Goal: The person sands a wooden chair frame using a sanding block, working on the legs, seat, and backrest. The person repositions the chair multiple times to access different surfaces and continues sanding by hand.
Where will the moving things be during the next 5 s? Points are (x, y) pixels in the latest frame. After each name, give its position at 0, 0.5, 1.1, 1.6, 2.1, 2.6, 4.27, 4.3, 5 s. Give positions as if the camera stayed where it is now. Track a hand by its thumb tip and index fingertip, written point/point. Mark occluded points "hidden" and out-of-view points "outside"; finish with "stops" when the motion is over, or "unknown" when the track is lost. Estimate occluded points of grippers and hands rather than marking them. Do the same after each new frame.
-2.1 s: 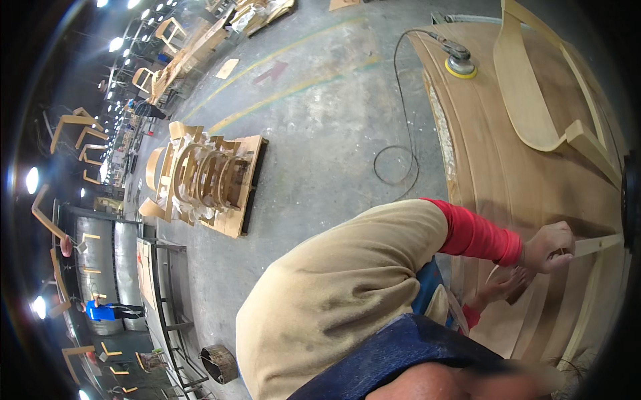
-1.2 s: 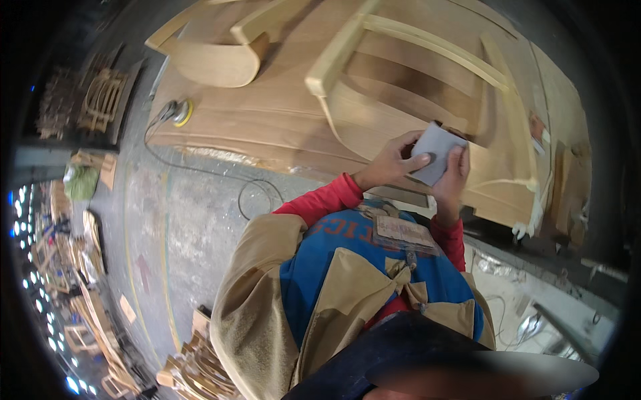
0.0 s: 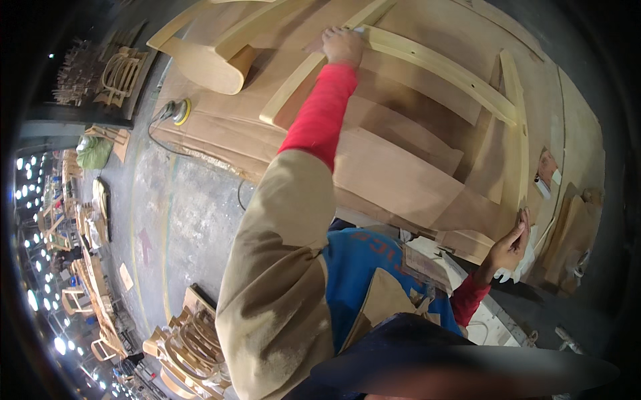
light wooden chair frame with curved backrest: (411, 130) (407, 126) (408, 129) (416, 129) (407, 125) (421, 124) (423, 126) (422, 126) (417, 118)
sanding block with sandpaper: (339, 37) (308, 62) (308, 61) (270, 102) (304, 146) (351, 26) (398, 47) (396, 45) (432, 52)
left hand: (350, 39)/(341, 34) (318, 61)/(309, 55) (312, 62)/(305, 56) (293, 113)/(257, 100) (307, 147)/(300, 121) (367, 34)/(356, 29) (424, 64)/(435, 62) (415, 57)/(425, 54) (427, 55)/(421, 53)
right hand: (523, 224)/(522, 210) (520, 220)/(519, 205) (519, 212)/(518, 200) (521, 211)/(520, 200) (515, 208)/(518, 197) (513, 225)/(514, 215) (505, 230)/(509, 223) stops

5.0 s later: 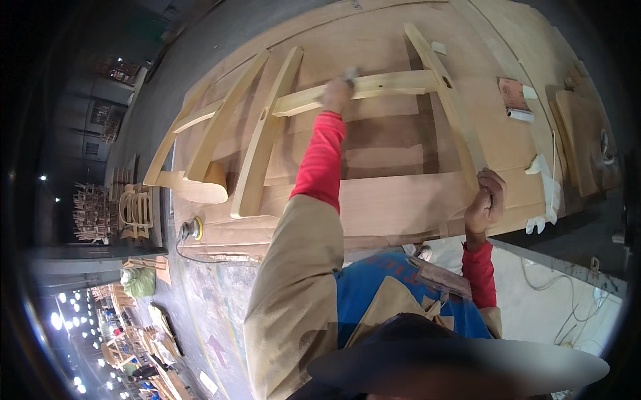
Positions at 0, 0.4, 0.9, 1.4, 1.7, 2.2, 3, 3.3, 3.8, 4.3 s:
light wooden chair frame with curved backrest: (361, 145) (359, 141) (375, 150) (378, 151) (380, 144) (385, 145) (408, 155) (403, 156) (390, 153) (374, 166)
sanding block with sandpaper: (346, 79) (316, 90) (253, 110) (251, 108) (284, 95) (390, 79) (411, 82) (433, 68) (450, 103) (458, 111)
left hand: (343, 85)/(339, 86) (314, 90)/(312, 89) (261, 119)/(262, 116) (260, 121)/(259, 118) (292, 92)/(289, 95) (398, 84)/(398, 76) (423, 86)/(412, 85) (443, 65)/(436, 52) (464, 107)/(465, 107) (476, 119)/(462, 115)
right hand: (483, 189)/(481, 179) (486, 189)/(482, 181) (482, 188)/(479, 179) (481, 188)/(480, 179) (482, 190)/(479, 182) (475, 187)/(473, 182) (472, 182)/(473, 177) (465, 178)/(469, 173) (447, 193)/(454, 193) (452, 200)/(455, 202)

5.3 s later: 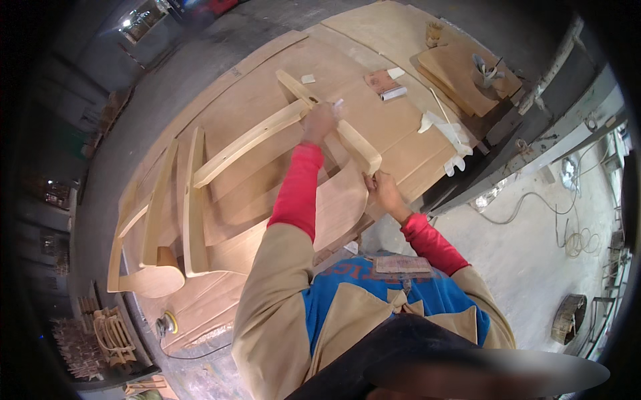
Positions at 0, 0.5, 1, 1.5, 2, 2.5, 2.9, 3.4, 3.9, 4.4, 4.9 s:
light wooden chair frame with curved backrest: (275, 185) (278, 180) (274, 192) (280, 193) (280, 193) (279, 193) (274, 192) (282, 188) (270, 191) (262, 194) (262, 194)
sanding block with sandpaper: (329, 110) (337, 113) (367, 154) (353, 224) (346, 221) (368, 191) (346, 148) (324, 127) (341, 122) (325, 122) (320, 150)
left hand: (336, 109)/(328, 108) (352, 111)/(347, 111) (381, 173)/(384, 152) (355, 234)/(347, 235) (360, 221)/(351, 206) (383, 188)/(380, 166) (348, 152)/(365, 138) (335, 131)/(343, 120) (342, 120)/(333, 115) (311, 124)/(315, 113) (327, 142)/(314, 140)
right hand: (362, 178)/(371, 183) (367, 178)/(376, 182) (366, 182)/(364, 173) (404, 162)/(395, 160) (395, 158)/(384, 160) (373, 157)/(363, 152) (369, 171)/(365, 155) (381, 172)/(379, 159) (365, 108)/(361, 120) (330, 119)/(325, 105) (350, 135)/(343, 108)

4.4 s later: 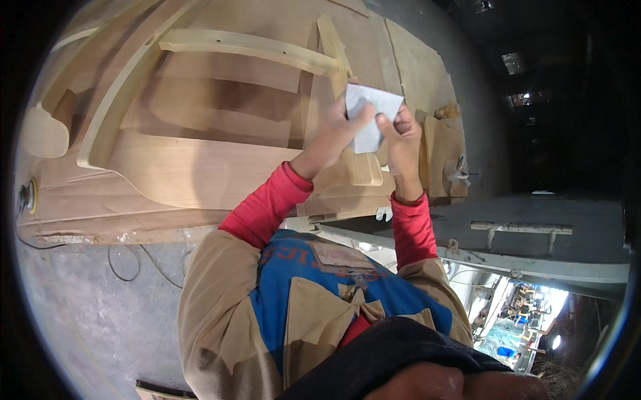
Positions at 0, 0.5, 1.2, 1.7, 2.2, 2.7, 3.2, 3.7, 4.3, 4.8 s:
sanding block with sandpaper: (372, 115) (324, 124) (350, 116) (350, 85) (342, 94) (352, 94) (354, 131) (354, 181) (342, 119) (342, 124)
left hand: (369, 108)/(373, 99) (340, 124)/(327, 109) (362, 115)/(351, 101) (358, 89)/(352, 79) (359, 106)/(348, 89) (363, 94)/(358, 89) (361, 144)/(362, 127) (360, 163)/(367, 144) (345, 134)/(349, 116) (350, 147)/(357, 123)
right hand: (378, 117)/(381, 100) (368, 140)/(382, 113) (376, 147)/(373, 137) stops

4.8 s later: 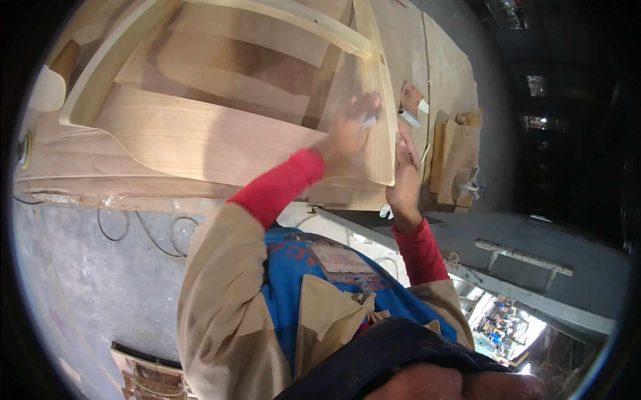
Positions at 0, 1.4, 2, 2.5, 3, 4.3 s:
sanding block with sandpaper: (367, 110) (371, 120) (361, 81) (359, 77) (371, 98) (55, 82)
left hand: (371, 137)/(383, 113) (381, 111)/(382, 91) (370, 91)/(367, 74) (364, 94)/(363, 85) (378, 105)/(377, 87) (59, 87)/(56, 84)
right hand: (402, 142)/(398, 126) (400, 144)/(399, 128) (397, 146)/(397, 130) (397, 146)/(396, 131) (399, 142)/(397, 127) (334, 140)/(343, 124)

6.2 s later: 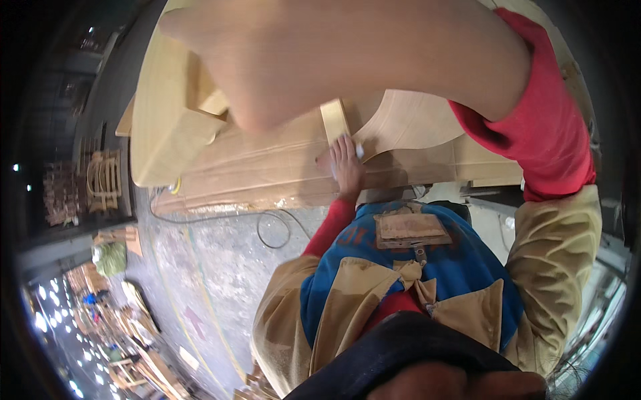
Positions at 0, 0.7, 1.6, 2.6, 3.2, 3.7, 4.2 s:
sanding block with sandpaper: (340, 156) (341, 155) (341, 138) (334, 163) (343, 163) (335, 134) (326, 126)
left hand: (359, 149)/(346, 130) (355, 148)/(340, 132) (358, 136)/(344, 117) (349, 153)/(337, 139) (357, 153)/(347, 136) (352, 132)/(341, 115) (351, 114)/(337, 99)

